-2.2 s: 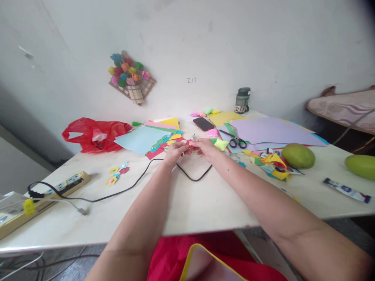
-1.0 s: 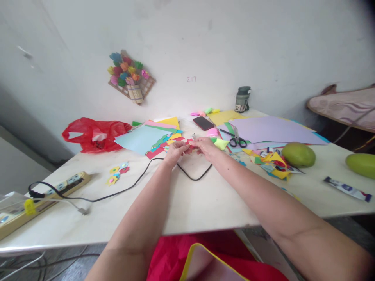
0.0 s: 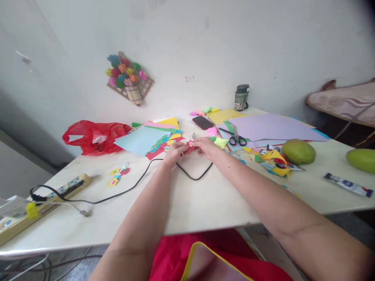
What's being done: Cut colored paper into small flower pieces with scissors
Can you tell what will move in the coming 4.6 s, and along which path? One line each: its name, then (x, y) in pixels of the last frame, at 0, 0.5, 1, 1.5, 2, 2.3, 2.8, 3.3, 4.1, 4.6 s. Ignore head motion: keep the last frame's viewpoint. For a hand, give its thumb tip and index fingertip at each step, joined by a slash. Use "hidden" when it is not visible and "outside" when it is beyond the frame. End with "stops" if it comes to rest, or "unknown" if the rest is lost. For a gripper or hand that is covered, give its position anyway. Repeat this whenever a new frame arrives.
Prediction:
right hand: (187, 143)/(194, 144) (187, 143)/(194, 145) (188, 143)/(194, 144) (188, 144)/(194, 144) (187, 145)/(193, 145) (187, 143)/(193, 144) (188, 142)/(193, 143) (188, 141)/(192, 143) (188, 141)/(191, 144) (190, 136)/(190, 143)

